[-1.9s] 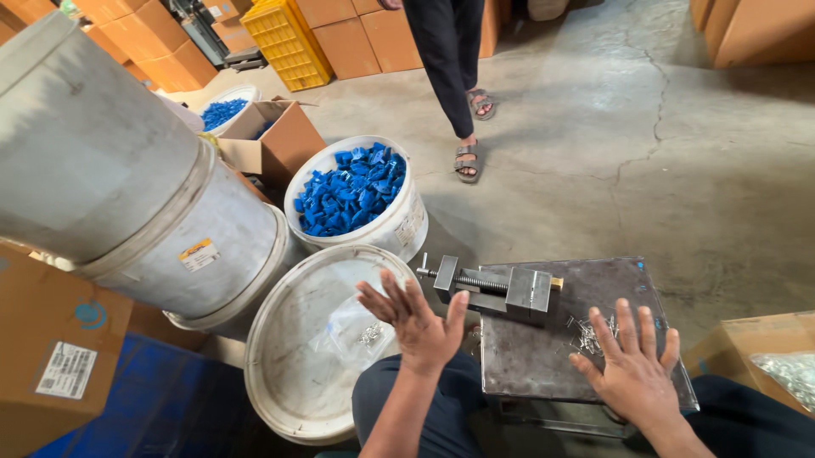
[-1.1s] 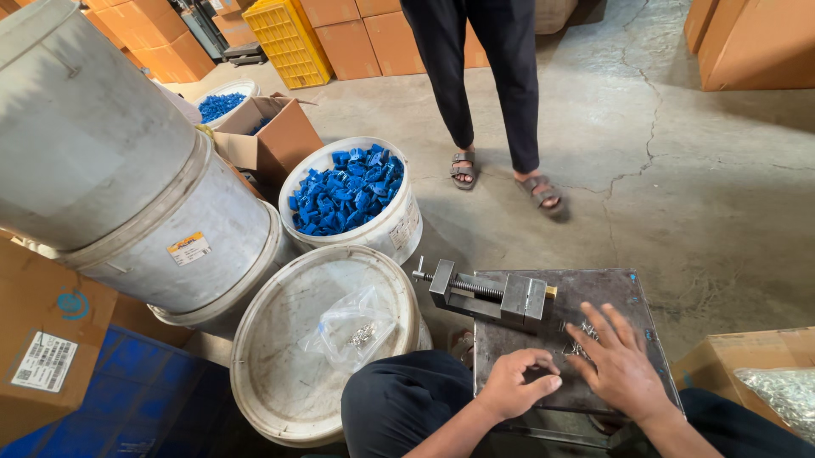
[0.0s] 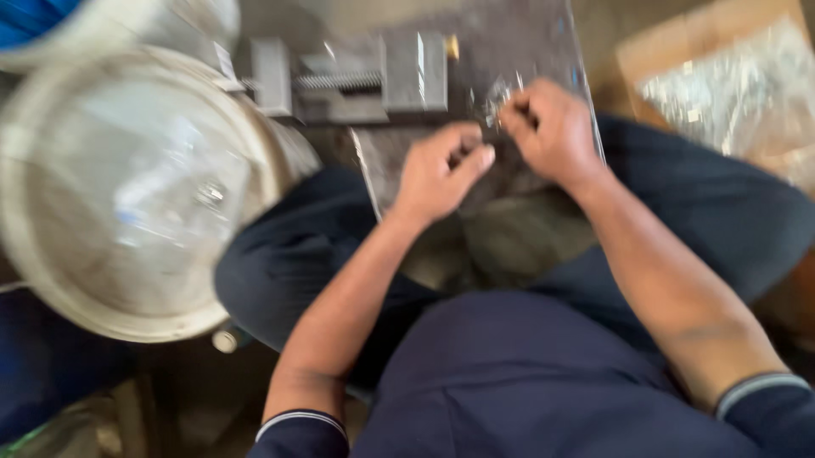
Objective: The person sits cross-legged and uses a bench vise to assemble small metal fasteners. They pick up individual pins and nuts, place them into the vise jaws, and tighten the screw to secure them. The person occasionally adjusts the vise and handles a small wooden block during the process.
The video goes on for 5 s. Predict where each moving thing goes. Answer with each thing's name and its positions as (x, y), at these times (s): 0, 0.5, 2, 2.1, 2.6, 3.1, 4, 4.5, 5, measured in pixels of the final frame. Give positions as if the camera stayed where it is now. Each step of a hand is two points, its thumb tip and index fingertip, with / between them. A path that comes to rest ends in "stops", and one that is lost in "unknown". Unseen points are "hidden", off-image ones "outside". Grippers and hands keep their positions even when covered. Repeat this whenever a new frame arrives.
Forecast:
small silver metal pin: (500, 111) (514, 102) (510, 106) (511, 112) (494, 153) (489, 144) (476, 122) (494, 130) (480, 136)
left hand: (487, 158)/(477, 138) (498, 147)/(488, 109) (504, 124)/(507, 116) (503, 126)/(504, 119) (462, 157)/(471, 150) (472, 153)/(473, 156) (458, 133)/(488, 155) (491, 143)/(492, 152) (471, 145)/(475, 144)
right hand: (505, 113)/(514, 109) (525, 104)/(531, 100) (524, 120)/(519, 103) (526, 124)/(520, 105) (520, 150)/(519, 141) outside (488, 124)/(480, 105) (508, 139)/(507, 130) (497, 134)/(491, 126)

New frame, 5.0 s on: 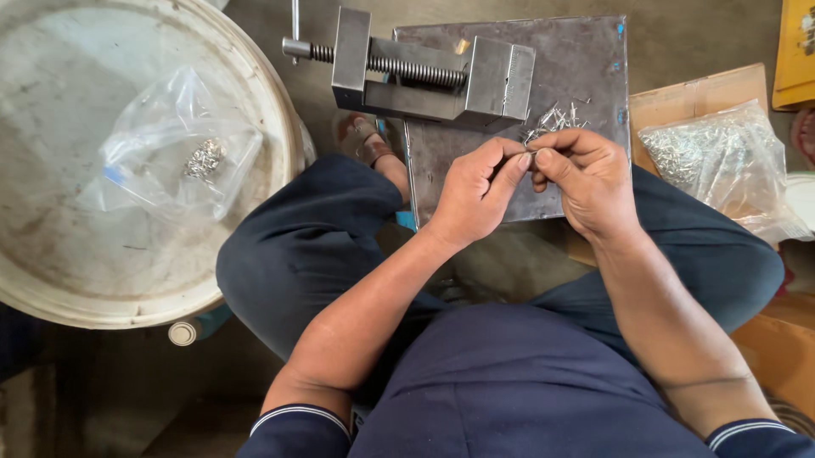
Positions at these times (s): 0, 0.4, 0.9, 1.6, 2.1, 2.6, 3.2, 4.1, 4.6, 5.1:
small silver metal pin: (530, 153) (517, 138) (514, 142) (512, 105) hidden hidden hidden hidden hidden hidden
small silver metal pin: hidden hidden hidden hidden (488, 176) (505, 166) (525, 154) (512, 140) (513, 128) (509, 105)
left hand: (524, 161)/(524, 159) (503, 146)/(512, 152) (498, 141)/(504, 152) (443, 133)/(488, 140) (425, 131)/(489, 130) (464, 141)/(491, 112) (513, 150)/(522, 174) (499, 142)/(510, 156) (483, 132)/(502, 149) (487, 135)/(495, 148)
right hand: (546, 154)/(539, 145) (531, 136)/(532, 124) (521, 143)/(523, 133) (524, 107)/(526, 103) (503, 168)/(504, 160) (501, 181)/(503, 168) (531, 159)/(537, 152) (520, 139)/(521, 133) (531, 123)/(535, 125) (520, 106)/(521, 101)

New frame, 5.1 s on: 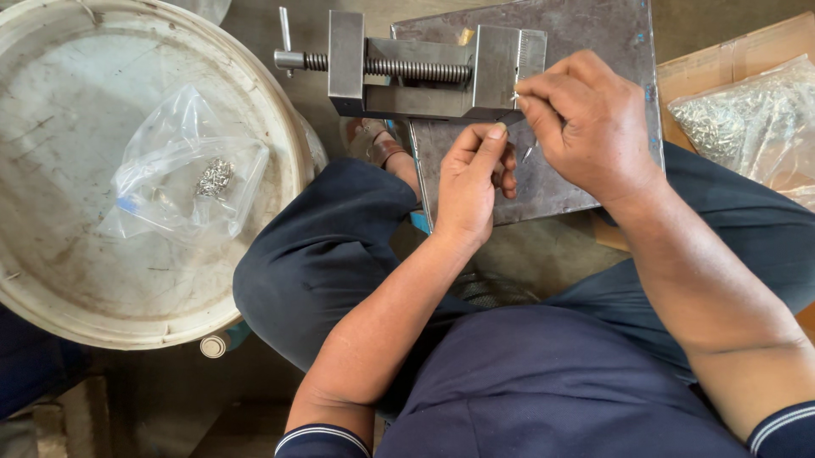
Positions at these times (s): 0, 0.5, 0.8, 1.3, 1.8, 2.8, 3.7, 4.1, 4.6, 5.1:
small silver metal pin: hidden (521, 149) (525, 145) (541, 149) (526, 99) hidden hidden hidden hidden hidden
left hand: (495, 129)/(504, 141) (484, 133)/(488, 132) (496, 138)/(498, 134) (534, 155)/(543, 165) (527, 146)/(532, 147) (508, 157)/(513, 154) (530, 173)/(521, 171) (533, 163)/(523, 160) (520, 152)/(514, 143) (546, 144)/(527, 141)
right hand: (528, 98)/(529, 93) (534, 155)/(538, 137) (530, 143)/(535, 138) (550, 151)/(551, 143) (540, 96)/(549, 96) (585, 160)/(590, 150) (531, 118)/(542, 118) (519, 122)/(528, 120) (556, 143)/(562, 137) (540, 152)/(544, 131)

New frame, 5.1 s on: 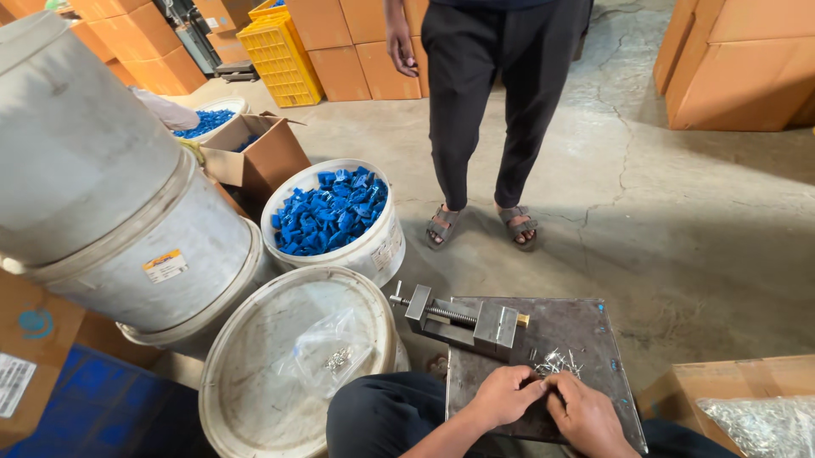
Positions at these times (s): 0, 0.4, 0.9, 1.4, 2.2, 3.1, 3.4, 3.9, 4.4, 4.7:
small silver metal pin: (545, 380) (543, 388) (533, 341) (518, 332) hidden hidden hidden hidden hidden hidden
small silver metal pin: hidden hidden hidden hidden (574, 380) (543, 359) (525, 332) hidden hidden hidden
left hand: (546, 386)/(537, 386) (541, 387)/(542, 401) (526, 356)/(533, 364) (533, 358)/(539, 358) (529, 358)/(534, 353) (535, 360)/(548, 378) (531, 359)/(538, 359) (537, 368)/(536, 353) (540, 373)/(538, 363) (540, 371)/(540, 362)
right hand: (549, 396)/(550, 380) (549, 400)/(554, 394) (542, 343)/(548, 341) (527, 331)/(528, 329) (573, 377)/(583, 370) (547, 360)/(551, 358) (534, 332)/(537, 332) (531, 331)/(532, 327) (612, 331)/(615, 328) (600, 333)/(607, 331)

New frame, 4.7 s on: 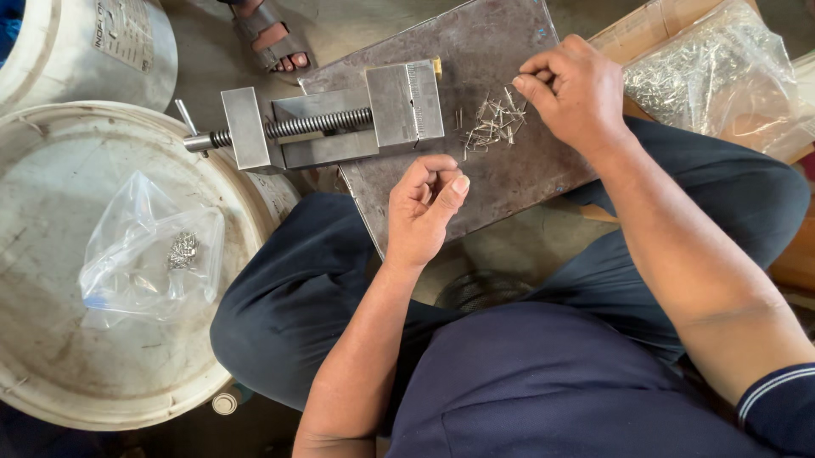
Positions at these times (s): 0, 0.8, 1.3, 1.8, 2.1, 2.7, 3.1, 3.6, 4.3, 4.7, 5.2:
small silver metal pin: hidden (467, 171) (461, 181) (432, 144) (430, 143) hidden hidden hidden hidden hidden hidden
small silver metal pin: hidden hidden hidden hidden hidden hidden hidden (519, 111) (459, 173) (431, 141) (430, 139)
left hand: (462, 183)/(458, 168) (461, 178)/(466, 186) (445, 175)/(452, 195) (439, 172)/(446, 160) (444, 175)/(447, 160) (446, 175)/(447, 159) (455, 178)/(453, 162) (454, 179)/(453, 163) (445, 175)/(460, 186) (431, 173)/(436, 156) (443, 175)/(440, 152)
right hand: (520, 83)/(530, 78) (482, 164)/(480, 178) (467, 183)/(470, 175) (443, 139)/(453, 139) (440, 139)/(444, 137) (542, 112)/(543, 104) (541, 106)/(546, 99) (526, 101)/(539, 101) (463, 177)/(467, 164) (442, 138)/(451, 136) (436, 137)/(446, 137)

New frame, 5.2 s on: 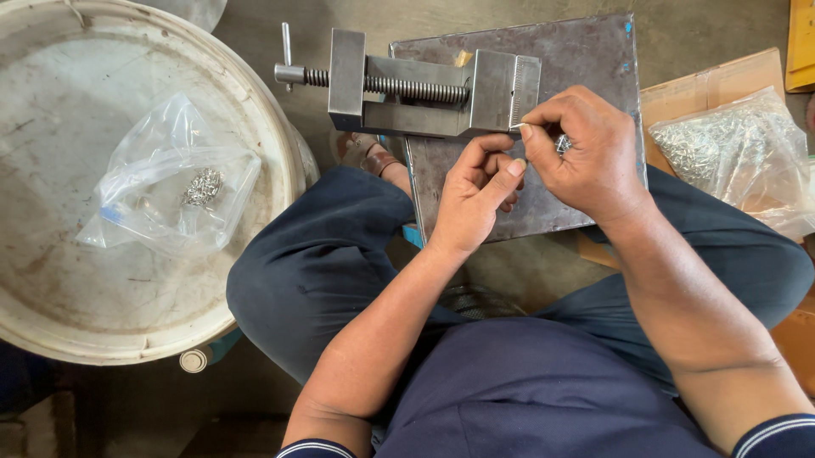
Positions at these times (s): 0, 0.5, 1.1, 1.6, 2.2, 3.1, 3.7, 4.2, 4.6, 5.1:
left hand: (516, 166)/(514, 145) (517, 165)/(514, 147) (509, 168)/(506, 131) (510, 149)/(511, 140) (482, 159)/(482, 152) (491, 172)/(490, 164) (501, 170)/(500, 162) (500, 171)/(498, 164) (501, 168)/(499, 160) (519, 177)/(508, 181)
right hand: (524, 126)/(534, 127) (521, 121)/(528, 121) (602, 117)/(604, 109) (552, 159)/(551, 139) (525, 184)/(537, 176) (509, 238)/(515, 235) (501, 211)/(505, 201) (514, 190)/(520, 179) (514, 171)/(519, 164) (520, 151)/(520, 161)

